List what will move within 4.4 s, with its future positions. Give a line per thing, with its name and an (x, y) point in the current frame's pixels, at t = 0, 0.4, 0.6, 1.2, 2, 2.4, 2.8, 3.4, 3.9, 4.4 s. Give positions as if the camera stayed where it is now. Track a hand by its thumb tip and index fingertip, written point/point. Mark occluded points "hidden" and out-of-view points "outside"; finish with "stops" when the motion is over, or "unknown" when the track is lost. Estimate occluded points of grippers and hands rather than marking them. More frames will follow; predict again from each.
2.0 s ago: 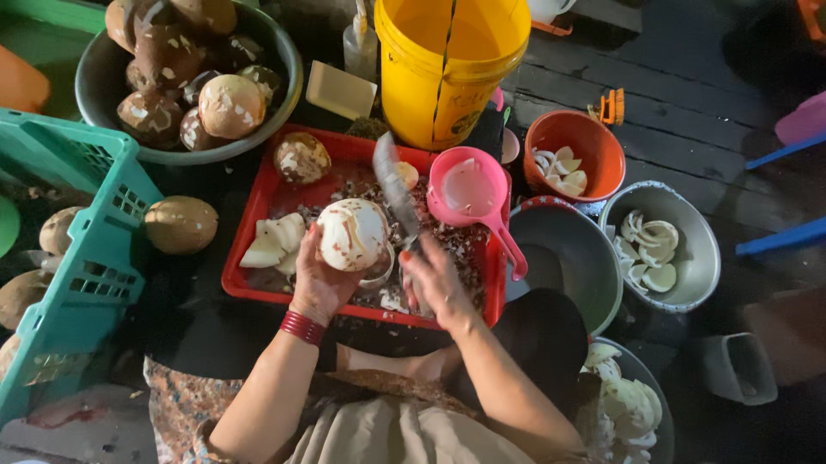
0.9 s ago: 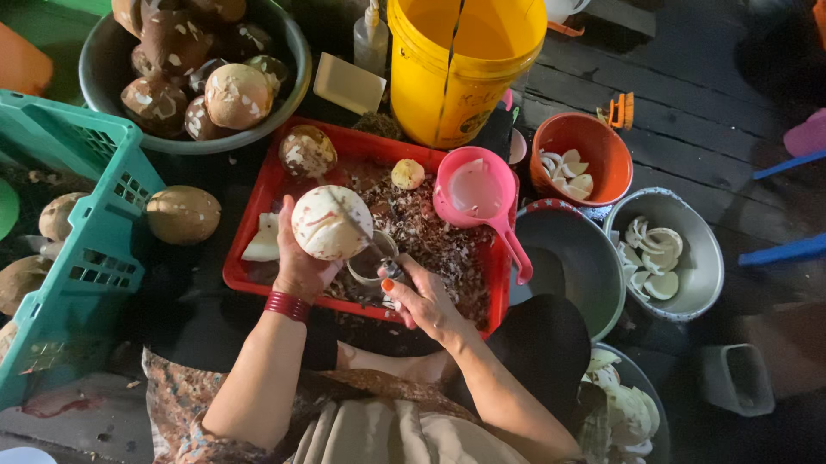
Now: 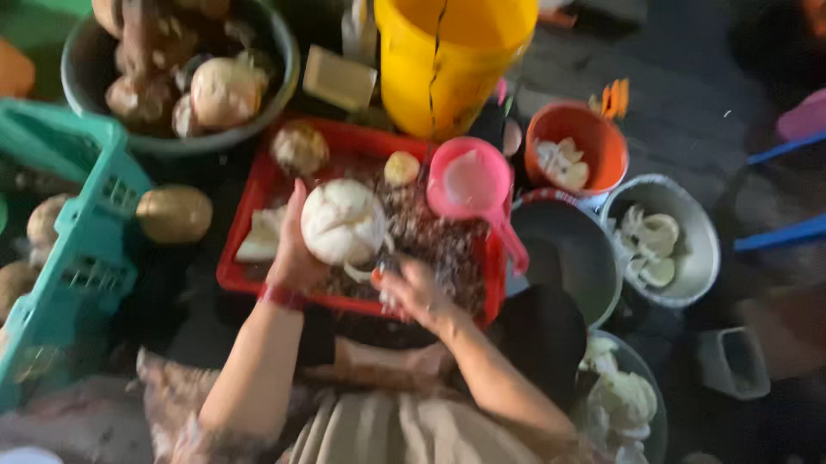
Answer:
large knife: (385, 253) (355, 216) (357, 214) (374, 222) (407, 237) stops
peeled white coconut: (343, 223) (347, 216) (346, 216) (355, 222) (357, 256) (366, 236) (366, 234) (374, 238) (372, 238) (365, 233)
left hand: (298, 188)/(351, 192) (317, 211)/(340, 195) (329, 213)/(340, 198) (328, 222)/(346, 203) (339, 264)/(357, 214) (345, 238)/(338, 199) (358, 250)/(351, 213) (366, 252)/(356, 215) (364, 250)/(352, 214) (358, 246)/(344, 212)
right hand: (374, 273)/(372, 278) (375, 264)/(377, 252) (378, 261)/(387, 246) (417, 248)/(431, 209) (452, 243)/(436, 195) (380, 249)/(399, 224) (416, 198)/(408, 188) (448, 172)/(447, 178) (446, 174)/(447, 175) (452, 169)/(449, 166)

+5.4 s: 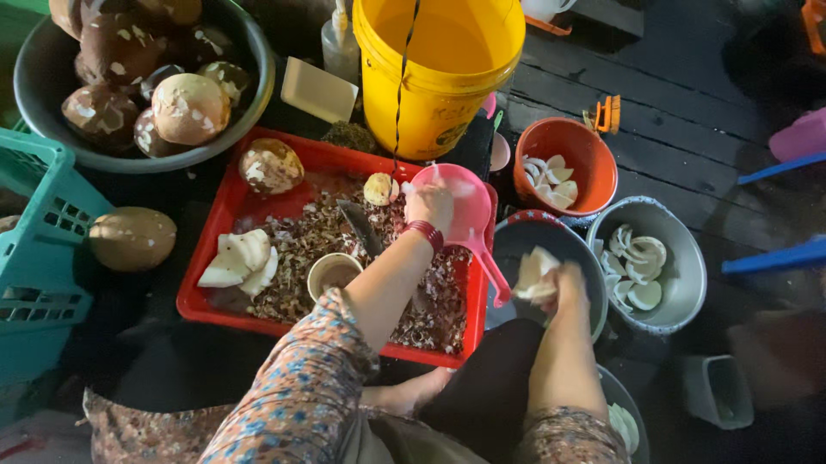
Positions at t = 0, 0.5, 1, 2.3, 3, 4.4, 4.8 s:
peeled white coconut: (439, 191) (437, 189) (425, 201) stops
smooth tan coconut: (132, 238) (132, 238) (132, 238) (132, 238) (132, 238) (148, 237) (332, 261)
metal peeler: hidden hidden hidden (412, 251) (403, 258) (431, 236) (466, 225)
large white coconut flesh pieces: (253, 255) (253, 255) (253, 255) (257, 246) (256, 237) (381, 229) (403, 222)
white coconut flesh chunks: (537, 276) (559, 168) stops
left hand: (459, 210)/(439, 179) (442, 194)/(444, 184) (349, 226)/(352, 223) (249, 243)/(253, 229) (281, 245)/(246, 222) (188, 259)/(151, 211) (350, 307)/(331, 232)
right hand: (540, 276)/(555, 264) (475, 212)/(476, 198) (433, 216)/(430, 201) (404, 265)/(408, 240) (390, 271)/(394, 254) (404, 257)/(413, 239) (421, 249)/(441, 222)

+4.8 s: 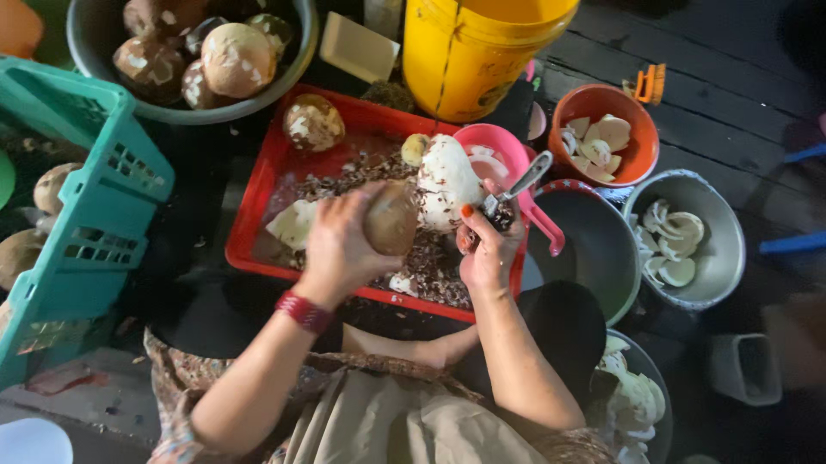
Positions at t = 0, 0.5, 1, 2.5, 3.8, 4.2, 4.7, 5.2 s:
smooth tan coconut: (385, 218) (390, 242) (389, 229) (391, 219) (379, 224) stops
metal peeler: (516, 187) (456, 192) (416, 179) (416, 181) (438, 219) (423, 228) (426, 210) hidden
large white coconut flesh pieces: (448, 184) (397, 208) hidden hidden (406, 265) stops
curved white coconut flesh piece: (293, 224) (293, 224) (293, 224) (293, 224) (300, 213) (296, 210) (332, 182) (363, 201)
left hand: (395, 267)/(379, 191) (384, 228)/(386, 200) (409, 238)/(379, 201) (411, 238)/(384, 201) (305, 208)/(296, 205) (309, 215)/(288, 212) (301, 192)/(314, 172) (333, 204)/(339, 169)
right hand: (468, 211)/(488, 184) (438, 226)/(427, 217) (423, 203)/(407, 195) (415, 194)/(409, 188) (428, 224)/(430, 214) (422, 236)/(422, 222) (426, 224)/(430, 213) (438, 225)/(448, 195)

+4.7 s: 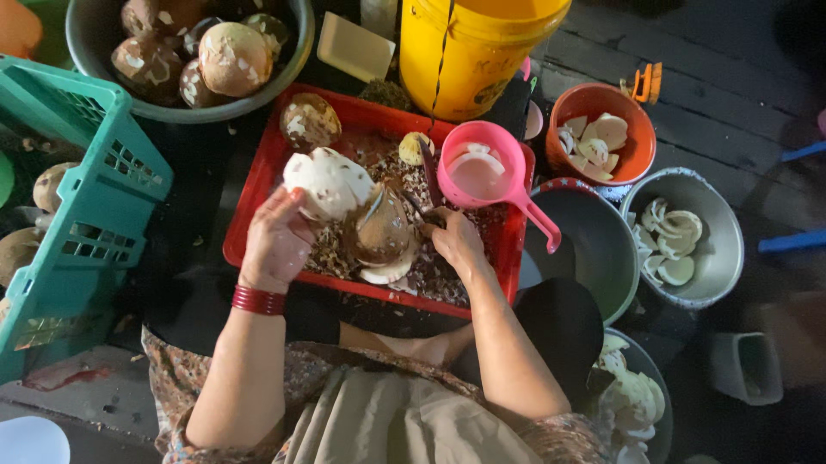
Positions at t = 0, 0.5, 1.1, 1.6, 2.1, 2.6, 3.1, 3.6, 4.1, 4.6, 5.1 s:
smooth tan coconut: (381, 227) (381, 227) (381, 227) (381, 227) (381, 227) (381, 227) (381, 227) (377, 220) (369, 153) (331, 128) (331, 128)
brown coconut with white patches: (310, 122) (310, 122) (310, 122) (310, 122) (310, 122) (310, 122) (316, 128) (306, 157) (299, 205) (378, 229) (378, 226)
large white coconut flesh pieces: (386, 271) (386, 271) (437, 221) (439, 201) (475, 156) (487, 161) stops
curved white coconut flesh piece: (327, 183) (357, 202) (403, 198) (446, 181) (475, 150) (479, 144) stops
left hand: (297, 194)/(310, 175) (329, 206)/(335, 171) (388, 238)/(389, 205) (397, 258)/(414, 221) (364, 225)/(365, 193) (301, 169)/(290, 146) (315, 160)/(326, 110) (332, 172)/(287, 126) (313, 235)/(285, 173) (389, 264)/(375, 198) (401, 261)/(362, 195)
right hand: (424, 226)/(428, 215) (435, 227)/(445, 196) (462, 194)/(473, 162) (459, 206)/(467, 165) (471, 173)/(460, 170) (450, 237)/(455, 217) (448, 246)/(462, 214) (378, 278)/(388, 191) (369, 178)/(398, 123) (475, 229)/(473, 226) (451, 240)/(447, 203)

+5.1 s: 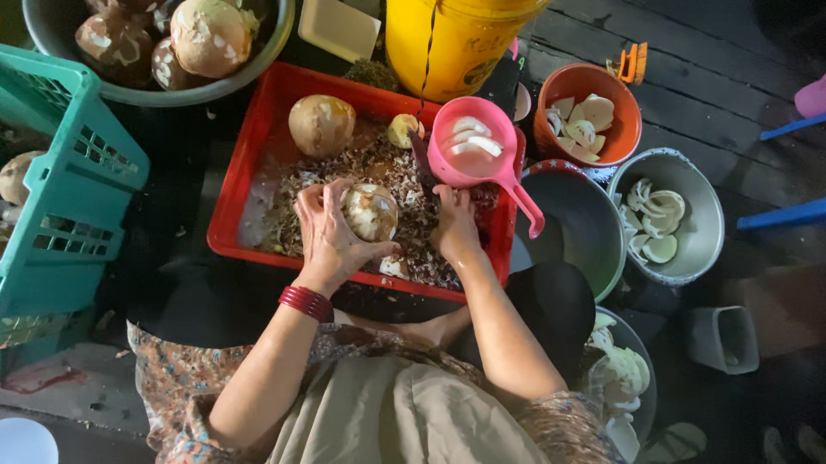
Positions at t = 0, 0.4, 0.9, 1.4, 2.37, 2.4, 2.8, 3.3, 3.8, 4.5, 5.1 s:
large knife: (425, 170) (422, 179) (412, 204) (375, 226) (381, 222) (383, 222) (430, 238) (380, 226) (383, 205) (408, 220) (402, 190)
left hand: (392, 249)/(350, 183) (372, 244)/(351, 177) (374, 246)/(351, 183) (382, 254)/(364, 182) (387, 245)/(357, 179) (387, 244)/(357, 179) (392, 244)/(363, 182) (386, 246)/(368, 178) (382, 241)/(364, 175) (387, 242)/(361, 172) (380, 245)/(356, 168)
right hand: (441, 227)/(436, 189) (439, 221)/(451, 178) (421, 234)/(423, 199) (372, 249)/(403, 183) (371, 244)/(401, 180) (371, 243)/(401, 180) (402, 189)/(405, 160) (377, 236)/(399, 180) (379, 225)/(397, 184) (373, 226)/(399, 171) (399, 208)/(396, 181)

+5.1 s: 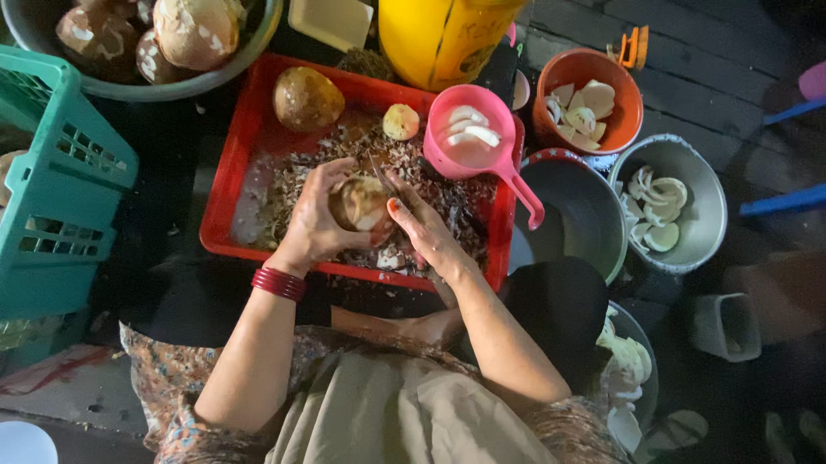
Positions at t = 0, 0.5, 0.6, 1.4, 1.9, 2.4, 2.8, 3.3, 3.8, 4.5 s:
large knife: (390, 189) (361, 227) (362, 223) (373, 221) (423, 226) (374, 222) (388, 193) (391, 180) (380, 202) (379, 212)
brown coconut with white patches: (361, 206) (365, 203) (363, 204) (370, 204) (379, 213) (373, 203) (375, 211) (375, 211) (377, 203) (376, 199)
left hand: (376, 242)/(350, 163) (384, 235)/(355, 170) (382, 234)/(354, 171) (369, 223)/(366, 173) (398, 244)/(370, 180) (388, 228)/(362, 166) (398, 231)/(364, 177) (397, 233)/(362, 177) (395, 229)/(360, 175) (394, 237)/(365, 167)
right hand: (395, 203)/(392, 175) (361, 242)/(398, 175) (357, 236)/(394, 171) (374, 238)/(405, 176) (394, 182)/(398, 190) (373, 237)/(415, 171) (383, 213)/(413, 178) (389, 196)/(406, 191) (375, 218)/(413, 175) (379, 230)/(417, 177)

